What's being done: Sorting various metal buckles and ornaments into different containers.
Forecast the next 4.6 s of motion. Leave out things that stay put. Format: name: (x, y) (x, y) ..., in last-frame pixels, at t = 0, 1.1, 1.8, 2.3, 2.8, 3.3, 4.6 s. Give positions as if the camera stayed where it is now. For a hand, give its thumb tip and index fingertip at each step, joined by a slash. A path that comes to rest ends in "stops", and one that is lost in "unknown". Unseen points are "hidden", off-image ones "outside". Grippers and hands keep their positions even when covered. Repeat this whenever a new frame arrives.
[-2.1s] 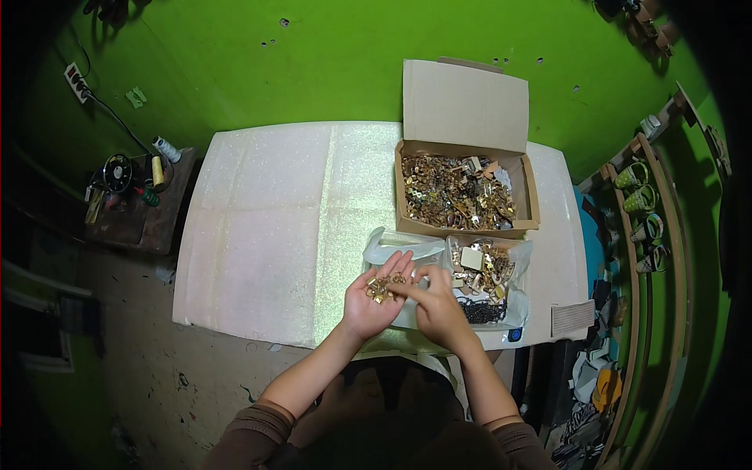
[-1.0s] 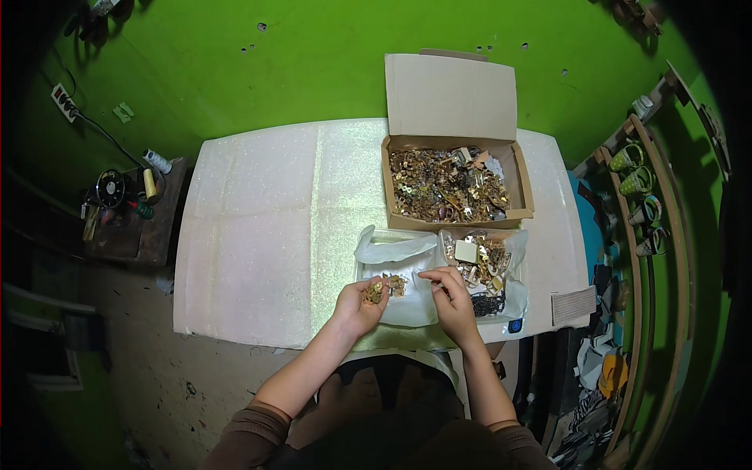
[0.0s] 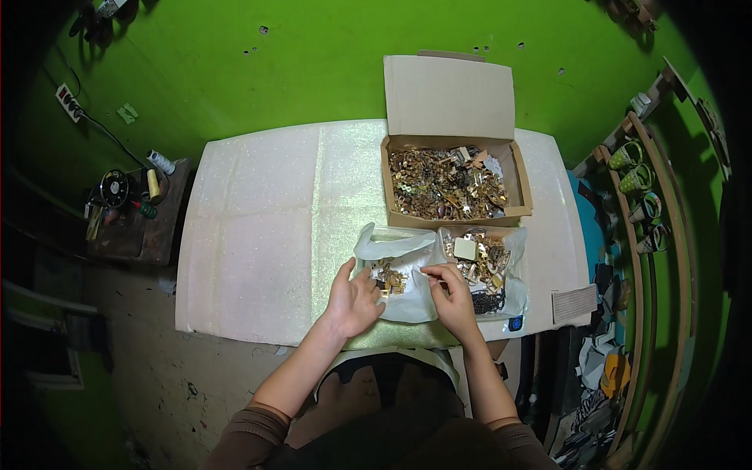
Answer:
left hand: (357, 260)/(378, 267) (439, 222)/(463, 214) (426, 195)/(419, 181) (418, 200)/(410, 188) stops
right hand: (434, 281)/(426, 270) (530, 228)/(499, 218) (455, 215)/(448, 185) (448, 228)/(440, 196) (447, 221)/(441, 193) (436, 229)/(445, 186) (438, 223)/(437, 188)

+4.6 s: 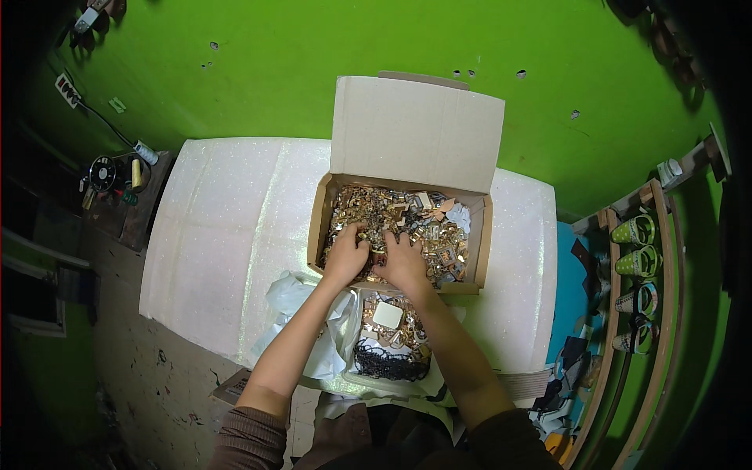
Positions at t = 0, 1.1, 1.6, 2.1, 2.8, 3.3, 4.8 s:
handful of mixed metal buckles and ornaments: hidden (435, 220) (458, 195) (408, 218) (392, 244) (387, 246) (392, 284)
left hand: (362, 242)/(361, 226) (357, 235)/(362, 223) (363, 217)/(374, 214) (384, 217)/(402, 216) (373, 229)/(389, 227) (371, 231)/(388, 220) (369, 264)/(401, 252)
right hand: (378, 270)/(387, 231) (424, 227)/(427, 218) (448, 202)/(445, 183) (403, 228)/(394, 205) (408, 222)/(394, 210) (472, 210)/(462, 227) (446, 287)/(424, 286)

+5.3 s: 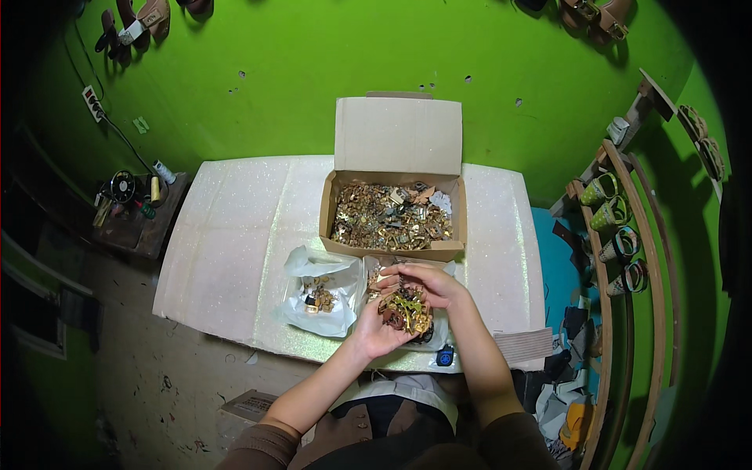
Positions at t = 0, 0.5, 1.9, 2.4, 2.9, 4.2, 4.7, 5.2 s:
handful of mixed metal buckles and ornaments: (404, 310) (393, 322) (380, 312) (377, 305) (346, 289) (354, 282) (361, 286) (345, 281)
dark beaded chain: hidden (396, 287) (383, 268) (391, 248) (420, 274) (394, 333) hidden hidden
left hand: (390, 289)/(416, 290) (383, 299)/(406, 301) (370, 291)/(394, 296) (369, 288)/(388, 286) (339, 272)/(353, 267) (347, 265)/(363, 262) (352, 271)/(367, 266) (340, 269)/(350, 261)
right hand: (400, 267)/(384, 274) (395, 303)/(392, 297) (381, 284)/(382, 275) (387, 260)/(391, 254) (411, 286)/(412, 277) (394, 337)/(391, 336) (390, 302)/(393, 292) (386, 289)/(384, 282)

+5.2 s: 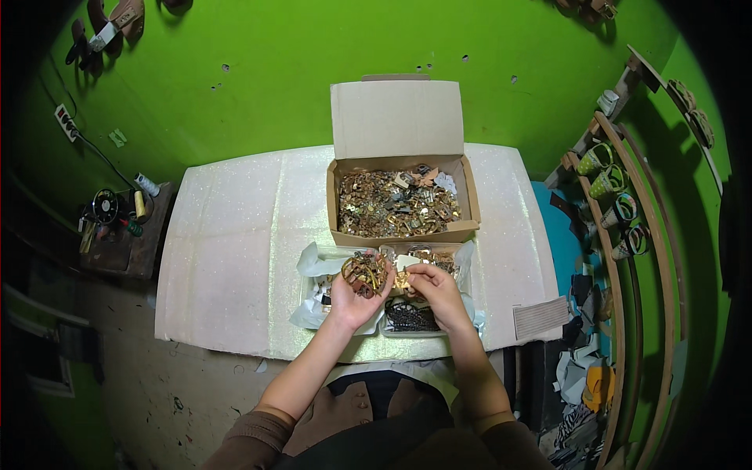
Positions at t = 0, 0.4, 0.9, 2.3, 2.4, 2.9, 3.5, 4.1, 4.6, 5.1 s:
flat tan ornament: hidden hidden hidden (396, 264) (422, 253) (443, 262) hidden hidden hidden hidden
right hand: (411, 277)/(407, 271) (444, 266)/(447, 263) (442, 262)/(443, 258) (401, 271)/(408, 271) (425, 261)/(426, 265) (439, 271)/(446, 275) (403, 263)/(408, 255) (442, 250)/(441, 247) (424, 259)/(427, 258) (424, 260)/(426, 256)

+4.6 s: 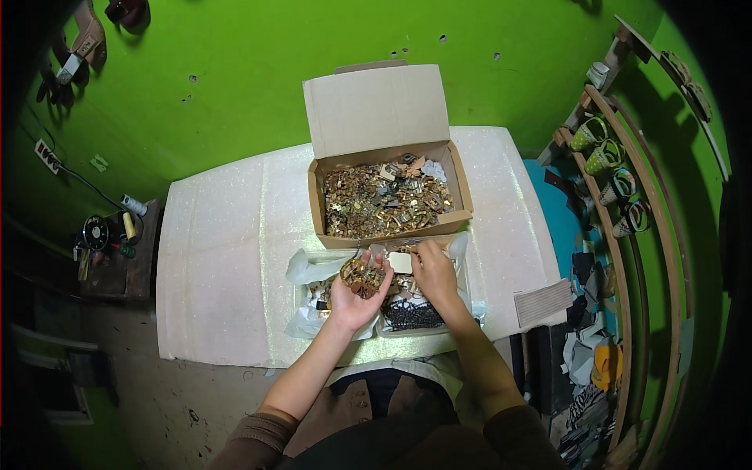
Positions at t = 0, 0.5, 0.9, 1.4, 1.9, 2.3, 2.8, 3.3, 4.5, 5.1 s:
handful of mixed metal buckles and ornaments: (362, 276) (362, 276) (359, 277) (357, 278) (361, 277) (363, 278) (365, 280) (366, 280) (368, 279) (374, 287)
left hand: (359, 262)/(366, 254) (355, 262)/(363, 254) (353, 262)/(361, 253) (351, 263)/(358, 255) (355, 264)/(367, 254) (358, 265)/(369, 254) (358, 265)/(369, 253) (358, 264)/(370, 255) (360, 264)/(371, 256) (367, 266)/(386, 257)
right hand: (416, 255)/(419, 253) (416, 255)/(418, 251) (419, 247)/(423, 242) (400, 254)/(402, 246) (379, 287)/(381, 273) (378, 296)/(381, 293) (379, 298)/(379, 296) (386, 288)/(383, 289) (385, 261)/(384, 250) (367, 276)/(360, 268)

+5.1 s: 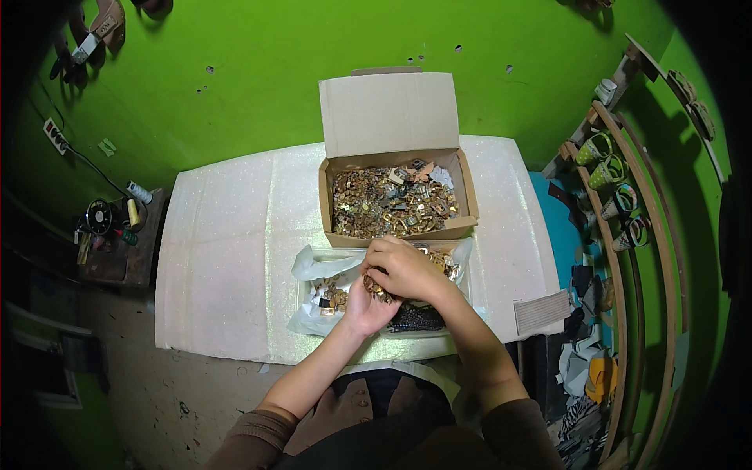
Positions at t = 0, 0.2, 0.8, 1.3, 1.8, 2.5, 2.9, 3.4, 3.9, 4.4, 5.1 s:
handful of mixed metal buckles and ornaments: (378, 287) (379, 286) (384, 284) (378, 282) (375, 279) (375, 279) (380, 278) (374, 276) (368, 279) (306, 308) (336, 309)
large square gold buckle: hidden hidden (382, 264) (419, 265) (445, 267) (443, 267) hidden hidden hidden hidden hidden
left hand: (373, 265)/(392, 258) (372, 263)/(389, 258) (373, 264)/(390, 257) (371, 267)/(387, 258) (366, 266)/(378, 256) (367, 265)/(377, 257) (370, 265)/(382, 256) (367, 265)/(383, 255) (356, 264)/(367, 254) (293, 298)/(296, 286) (326, 298)/(336, 284)
right hand: (373, 275)/(367, 267) (378, 272)/(374, 266) (395, 255)/(392, 248) (431, 245)/(416, 243) (454, 248)/(436, 235) (448, 260)/(446, 254) (431, 266)/(427, 251) (381, 290)/(382, 281) (433, 269)/(419, 253) (369, 295)/(358, 280) (339, 303)/(345, 295)

